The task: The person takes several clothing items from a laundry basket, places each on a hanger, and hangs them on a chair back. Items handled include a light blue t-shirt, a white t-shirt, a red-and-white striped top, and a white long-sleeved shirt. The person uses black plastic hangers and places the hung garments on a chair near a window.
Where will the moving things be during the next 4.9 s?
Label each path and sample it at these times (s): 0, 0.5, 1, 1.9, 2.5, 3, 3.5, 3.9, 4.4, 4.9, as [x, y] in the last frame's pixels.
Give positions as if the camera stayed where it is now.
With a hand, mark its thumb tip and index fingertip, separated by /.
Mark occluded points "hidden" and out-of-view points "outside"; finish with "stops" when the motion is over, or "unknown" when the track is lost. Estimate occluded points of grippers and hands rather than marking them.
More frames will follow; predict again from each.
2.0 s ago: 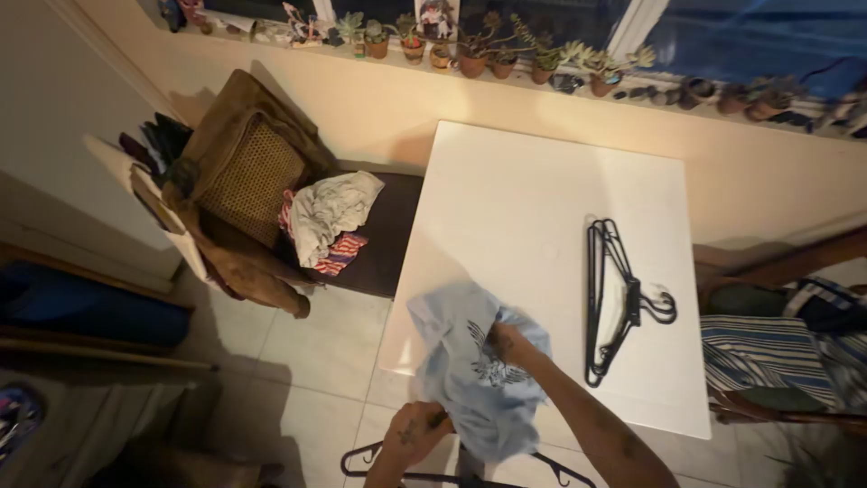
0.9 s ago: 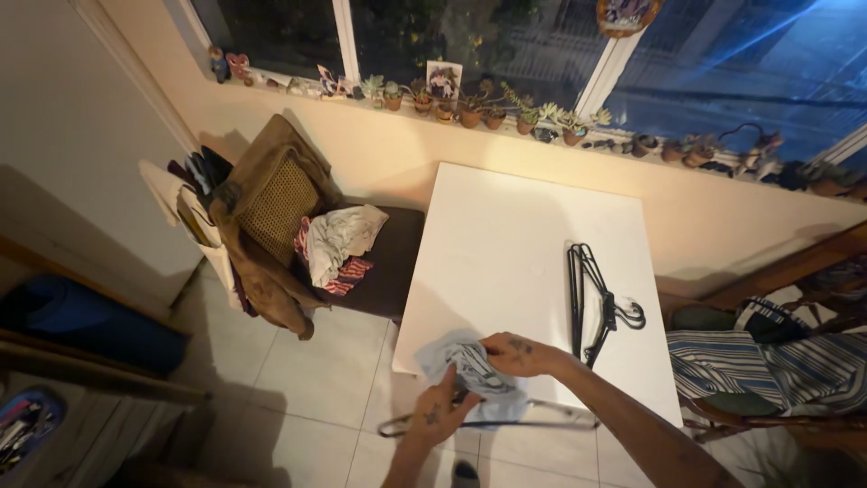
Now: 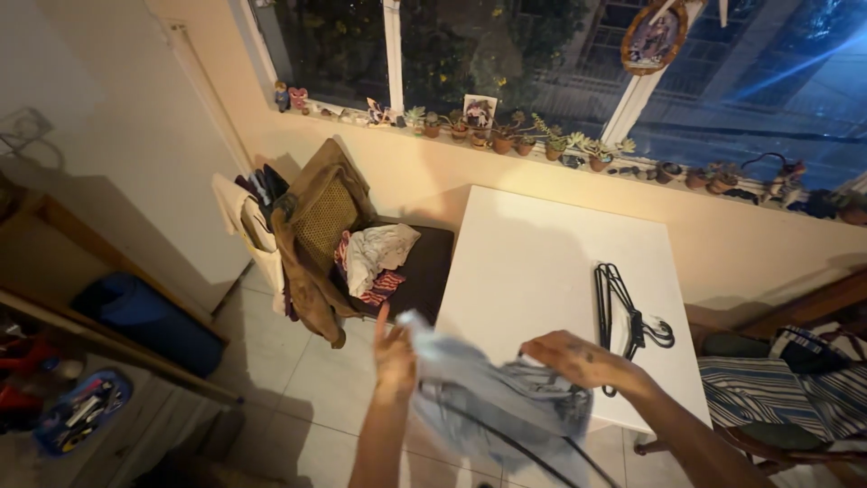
light blue t-shirt with wing print: [494, 400] [439, 369] [462, 421] [447, 402] [430, 405] [394, 377] [402, 386] [384, 374] [372, 382] [383, 364]
black plastic hanger: [522, 420] [507, 382] [489, 377] [360, 345] [404, 337] [358, 332] [318, 327] [354, 318] [342, 320] [346, 281]
left hand: [408, 331]/[379, 302] [369, 381]/[340, 364] [461, 349]/[465, 361] [364, 341]/[369, 355] [415, 334]/[418, 345] [322, 291]/[314, 300] [291, 291]/[318, 303] [326, 290]/[353, 310] [318, 284]/[325, 297] [289, 237]/[318, 258]
right hand: [538, 356]/[531, 354] [504, 328]/[510, 351] [499, 308]/[505, 326] [561, 373]/[560, 383] [477, 431]/[485, 410] unknown

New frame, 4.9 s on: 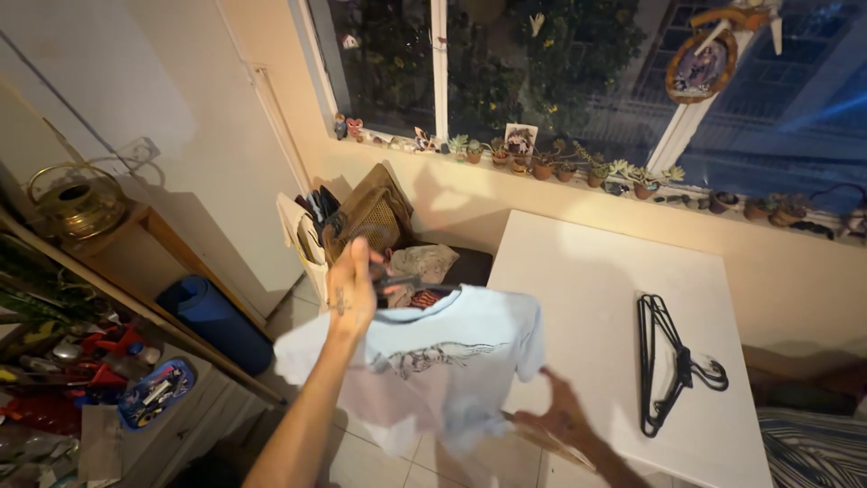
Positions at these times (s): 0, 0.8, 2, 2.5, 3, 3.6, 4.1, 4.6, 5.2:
light blue t-shirt with wing print: [431, 363] [355, 363] [389, 341] [334, 343] [274, 259] [301, 236] [299, 234] [300, 210] [244, 160]
black plastic hanger: [404, 285] [309, 240] [394, 236] [322, 275] [300, 225] [331, 220] [333, 224] [285, 175] [221, 66]
left hand: [360, 241]/[381, 262] [270, 183]/[284, 205] [250, 371]/[252, 365] [281, 306]/[239, 292] [271, 211]/[248, 197] [316, 207]/[302, 193] [317, 208]/[303, 192] [251, 187]/[244, 183] [138, 94]/[121, 93]
right hand: [512, 413]/[538, 368] [512, 418]/[527, 392] [404, 239]/[410, 238] [346, 272]/[353, 284] [314, 232]/[309, 241] [349, 212]/[355, 208] [352, 217]/[357, 212] [287, 142]/[288, 140] [282, 86]/[296, 87]

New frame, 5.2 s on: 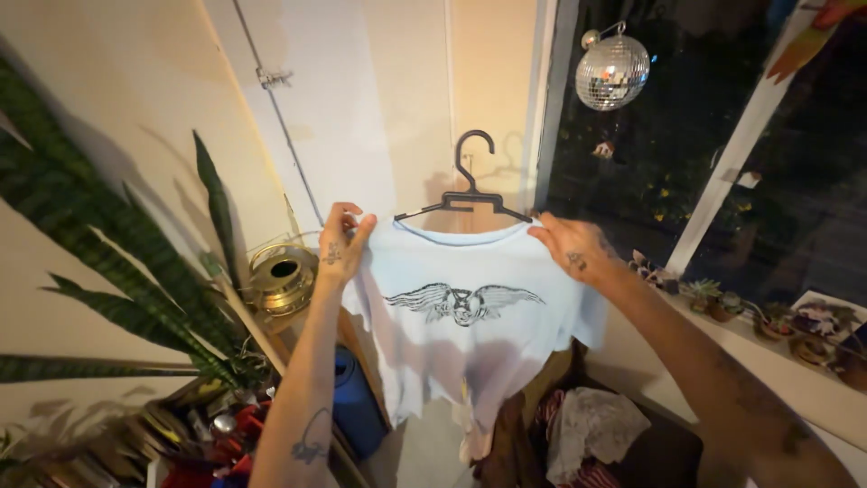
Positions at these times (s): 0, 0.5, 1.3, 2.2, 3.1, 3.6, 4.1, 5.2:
light blue t-shirt with wing print: [463, 314] [485, 303] [479, 273] [468, 265] [458, 263] [435, 267] [444, 329] [477, 352]
black plastic hanger: [470, 202] [497, 174] [501, 140] [496, 132] [484, 136] [467, 160] [502, 310] [524, 368]
left hand: [379, 222]/[363, 216] [371, 265]/[364, 268] [350, 223]/[348, 223] [341, 208]/[338, 208] [337, 205]/[334, 204] [331, 192]/[327, 189] [422, 237]/[423, 230] [530, 366]/[523, 362]
right hand: [533, 234]/[545, 233] [571, 199]/[588, 204] [567, 171]/[586, 177] [555, 168]/[572, 179] [541, 172]/[555, 182] [518, 201]/[521, 218] [520, 357]/[513, 349] [585, 374]/[581, 370]

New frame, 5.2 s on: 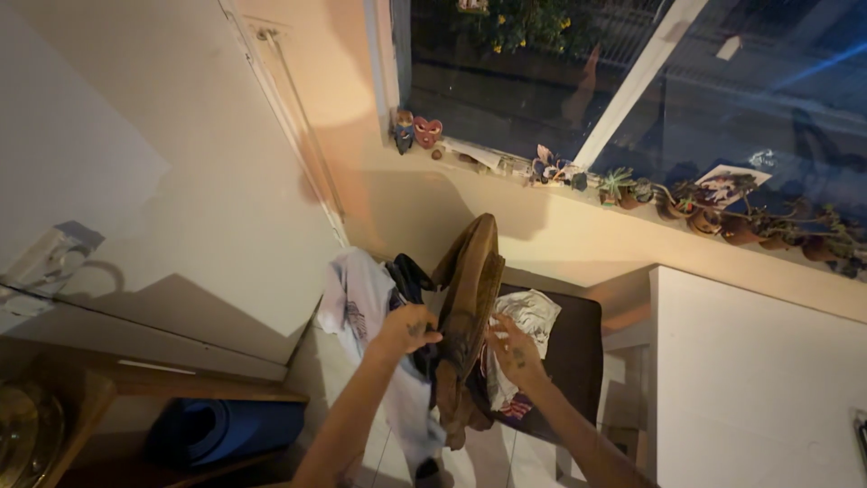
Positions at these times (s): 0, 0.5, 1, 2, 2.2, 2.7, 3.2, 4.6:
black plastic hanger: [436, 339] [455, 336] hidden hidden hidden hidden hidden hidden
left hand: [442, 336]/[432, 330] [449, 342]/[440, 338] [407, 414]/[396, 393] outside outside outside outside outside
right hand: [501, 322]/[493, 314] [478, 338]/[480, 329] [486, 363]/[481, 354] outside outside outside outside outside

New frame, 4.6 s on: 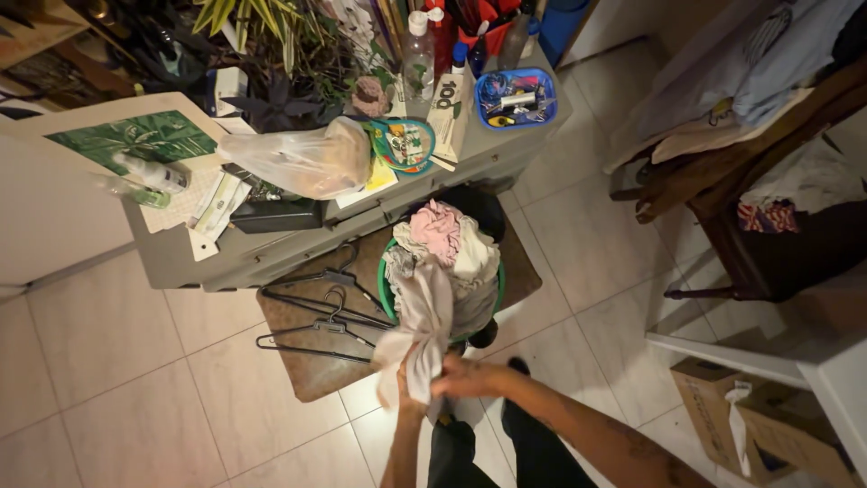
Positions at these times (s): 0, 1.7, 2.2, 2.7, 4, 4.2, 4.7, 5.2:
white t-shirt with printed graphic: [806, 183] [806, 183] [814, 195] outside [778, 224] [795, 240] outside outside
right hand: [438, 388]/[422, 383] [588, 330]/[587, 331] [701, 227]/[708, 225] outside [655, 244]/[653, 240] [692, 228]/[688, 220] outside outside

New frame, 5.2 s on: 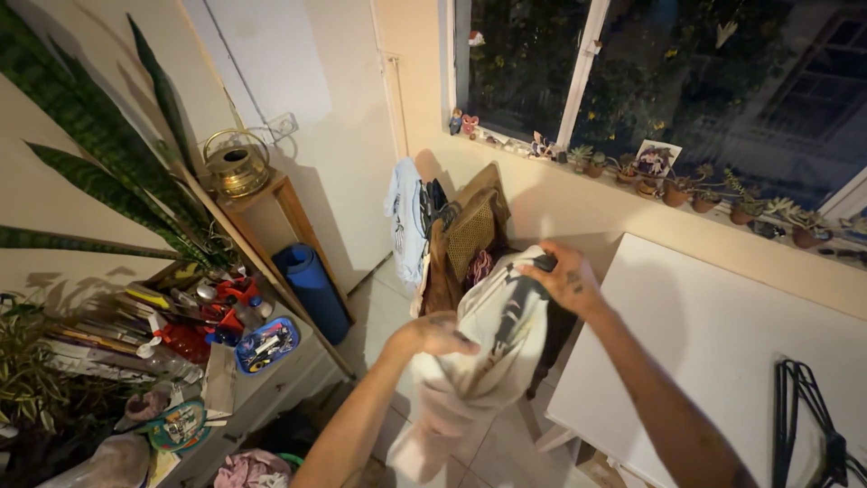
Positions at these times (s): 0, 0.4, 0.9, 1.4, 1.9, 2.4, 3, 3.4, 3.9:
white t-shirt with printed graphic: [481, 355] [442, 350] [421, 362] [461, 331] [486, 339] [423, 367] [462, 388] [493, 363] [484, 360]
left hand: [476, 351]/[464, 331] [451, 317]/[436, 321] [388, 385]/[370, 358] [398, 357]/[421, 345] [444, 329]/[448, 317] [455, 302]/[445, 300] [463, 378]/[464, 378] [450, 365]/[444, 343] [419, 314]/[412, 313]
right hand: [513, 271]/[531, 257] [471, 400]/[458, 388] [498, 349]/[492, 335] [465, 285]/[466, 267] [520, 279]/[545, 234] [459, 355]/[485, 353] [497, 298]/[459, 310] [558, 311]/[534, 302] [610, 297]/[608, 303]

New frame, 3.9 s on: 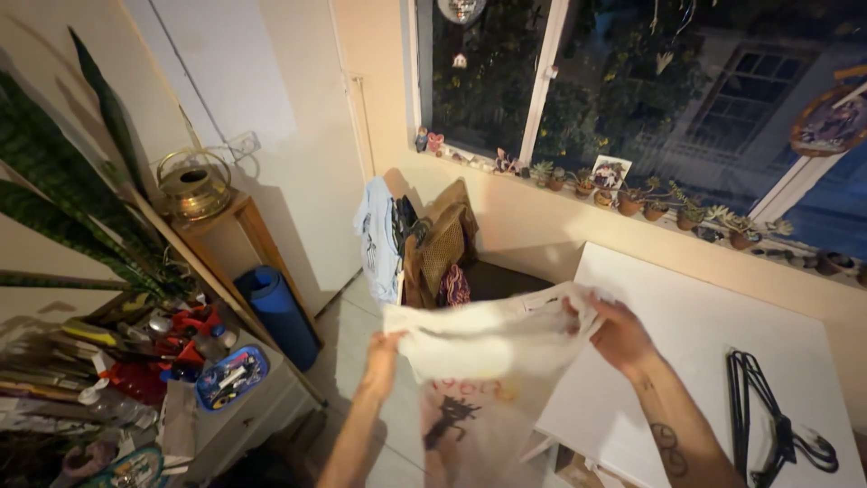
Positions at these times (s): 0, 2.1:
white t-shirt with printed graphic: [481, 366] outside
left hand: [404, 328]/[396, 328] outside
right hand: [589, 297]/[588, 303] outside

